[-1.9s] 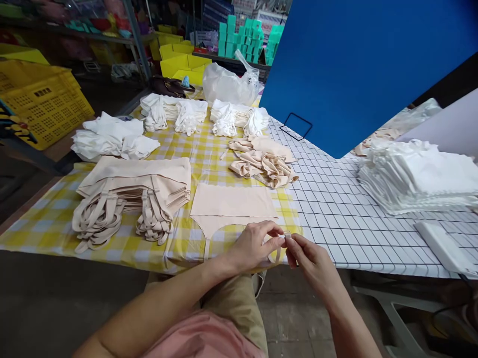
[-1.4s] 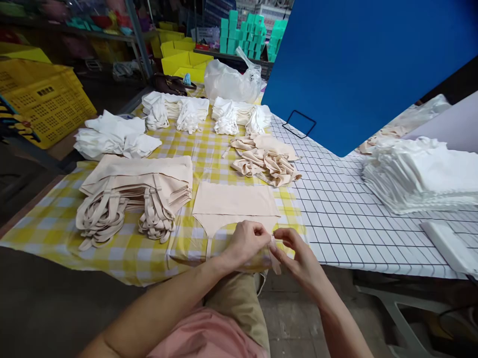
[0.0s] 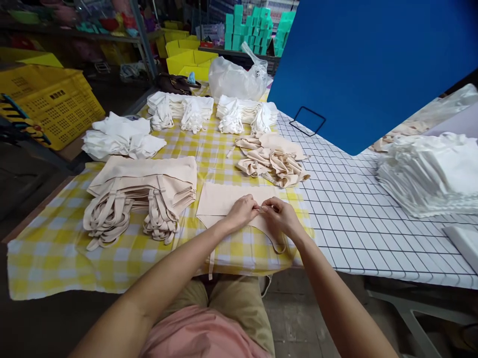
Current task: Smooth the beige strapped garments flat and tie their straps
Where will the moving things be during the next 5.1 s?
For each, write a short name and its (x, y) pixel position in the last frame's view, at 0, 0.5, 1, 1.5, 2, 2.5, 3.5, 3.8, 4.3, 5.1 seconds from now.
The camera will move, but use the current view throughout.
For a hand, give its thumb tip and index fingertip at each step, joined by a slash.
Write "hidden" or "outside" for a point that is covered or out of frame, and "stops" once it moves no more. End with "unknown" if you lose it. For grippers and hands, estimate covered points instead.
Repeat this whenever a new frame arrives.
beige strapped camisole top: (238, 203) (237, 200) (237, 201) (236, 200) (236, 200) (239, 201) (235, 211) (231, 211) stops
left hand: (258, 210)/(259, 214) (264, 210)/(257, 215) (265, 210)/(255, 215) (263, 210)/(256, 215) (262, 210)/(255, 217) (251, 217)/(259, 217) (219, 249)/(224, 226) (216, 251)/(224, 228) (222, 247)/(225, 235) (215, 233)/(218, 239)
right hand: (264, 207)/(263, 209) (261, 205)/(258, 209) (261, 205)/(257, 210) (261, 204)/(258, 209) (263, 207)/(262, 211) (268, 229)/(269, 222) (211, 302)/(211, 278) (211, 282)/(205, 260) (214, 240)/(214, 250) (211, 245)/(217, 262)

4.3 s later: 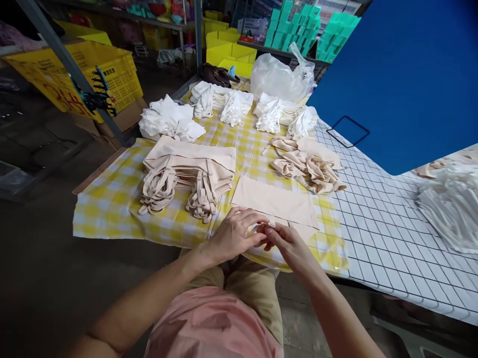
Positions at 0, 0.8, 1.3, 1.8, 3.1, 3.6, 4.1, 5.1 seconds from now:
left hand: (266, 235)/(269, 225) (259, 222)/(260, 228) (256, 222)/(257, 229) (256, 216)/(258, 221) (260, 204)/(257, 202) (259, 202)/(258, 204) (242, 215)/(253, 212) unknown
right hand: (263, 226)/(255, 236) (255, 231)/(258, 248) (256, 230)/(261, 217) (267, 219)/(263, 224) (262, 200)/(258, 202) (266, 202)/(262, 209) (258, 247)/(260, 232) (306, 205)/(312, 204)

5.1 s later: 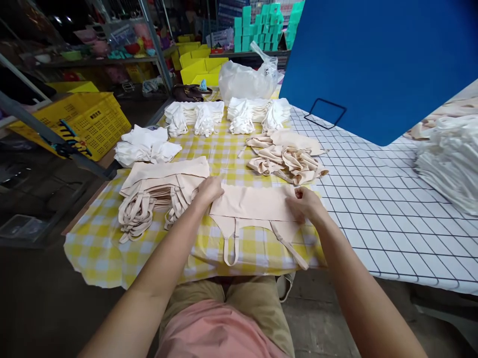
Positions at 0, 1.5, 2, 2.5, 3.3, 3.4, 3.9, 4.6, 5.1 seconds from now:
beige strapped camisole top: (255, 208) (258, 235) (206, 220) (160, 179) (162, 174) stops
beige strapped camisole top: hidden hidden hidden hidden hidden hidden hidden (259, 175) (251, 204)
right hand: (289, 200)/(294, 198) (317, 261)/(307, 257) unknown

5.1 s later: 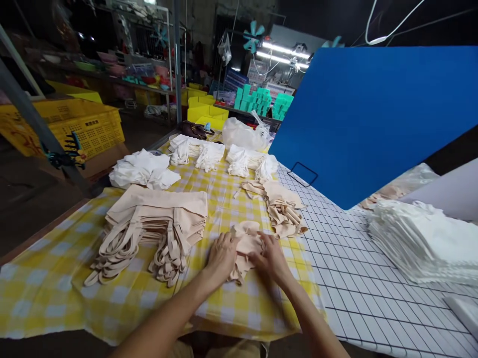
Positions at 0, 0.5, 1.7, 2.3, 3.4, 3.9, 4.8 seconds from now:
beige strapped camisole top: (244, 249) (264, 241) (246, 264) (269, 250) (236, 279) (224, 279) (247, 245)
left hand: (234, 248)/(241, 238) (266, 214)/(260, 228) (238, 248)/(234, 243) (247, 238)/(252, 225) (226, 255)/(229, 246) (227, 261)/(225, 267) (215, 208)/(215, 202)
right hand: (256, 247)/(256, 238) (292, 233)/(288, 240) (272, 257)/(270, 258) (305, 244)/(303, 248) (238, 263)/(240, 268) (250, 289)/(249, 296) (289, 272)/(283, 271)

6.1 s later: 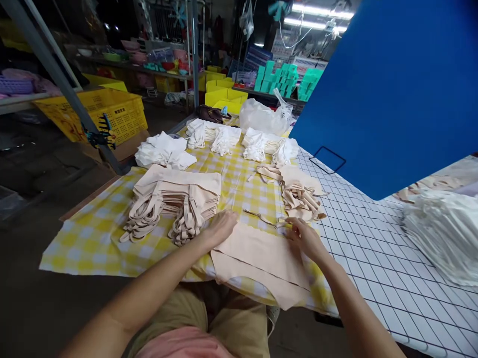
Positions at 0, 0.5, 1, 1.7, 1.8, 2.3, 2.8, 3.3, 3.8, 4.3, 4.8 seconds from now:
beige strapped camisole top: (259, 259) (260, 258) (255, 257) (260, 240) (261, 240) (262, 240) (267, 243) (257, 236) (258, 236) (258, 236) (262, 239)
left hand: (235, 221)/(235, 225) (237, 220)/(236, 222) (227, 220)/(236, 212) (231, 239)/(236, 224) (228, 239)/(231, 223) (236, 239)/(234, 222) (245, 257)/(246, 230) (296, 284)/(299, 259) (298, 290)/(296, 259) (295, 289)/(295, 259) (340, 311)/(334, 330)
right hand: (287, 230)/(283, 224) (296, 183)/(295, 186) (295, 248)/(300, 254) (291, 240)/(290, 227) (297, 238)/(298, 225) (297, 241)/(302, 226) (311, 267)/(308, 260) (282, 304)/(275, 305) outside/(339, 352) (410, 355)/(398, 350) (346, 308)/(332, 296)

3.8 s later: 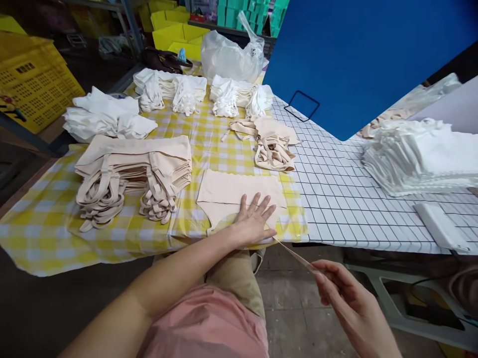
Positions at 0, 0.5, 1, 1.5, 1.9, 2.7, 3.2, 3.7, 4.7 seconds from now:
left hand: (277, 231)/(275, 206) (275, 231)/(274, 207) (311, 239)/(306, 253) (277, 216)/(276, 220) (254, 201)/(254, 204) (255, 201)/(255, 205) (258, 199)/(258, 201) (259, 199)/(257, 201) (228, 199)/(231, 183)
right hand: (314, 275)/(310, 267) (362, 255)/(353, 254) (316, 235)/(305, 228) (293, 224)/(285, 224) (277, 206)/(277, 212) (271, 209)/(267, 209) (270, 205)/(264, 205) (264, 200)/(260, 202) (277, 196)/(275, 183)

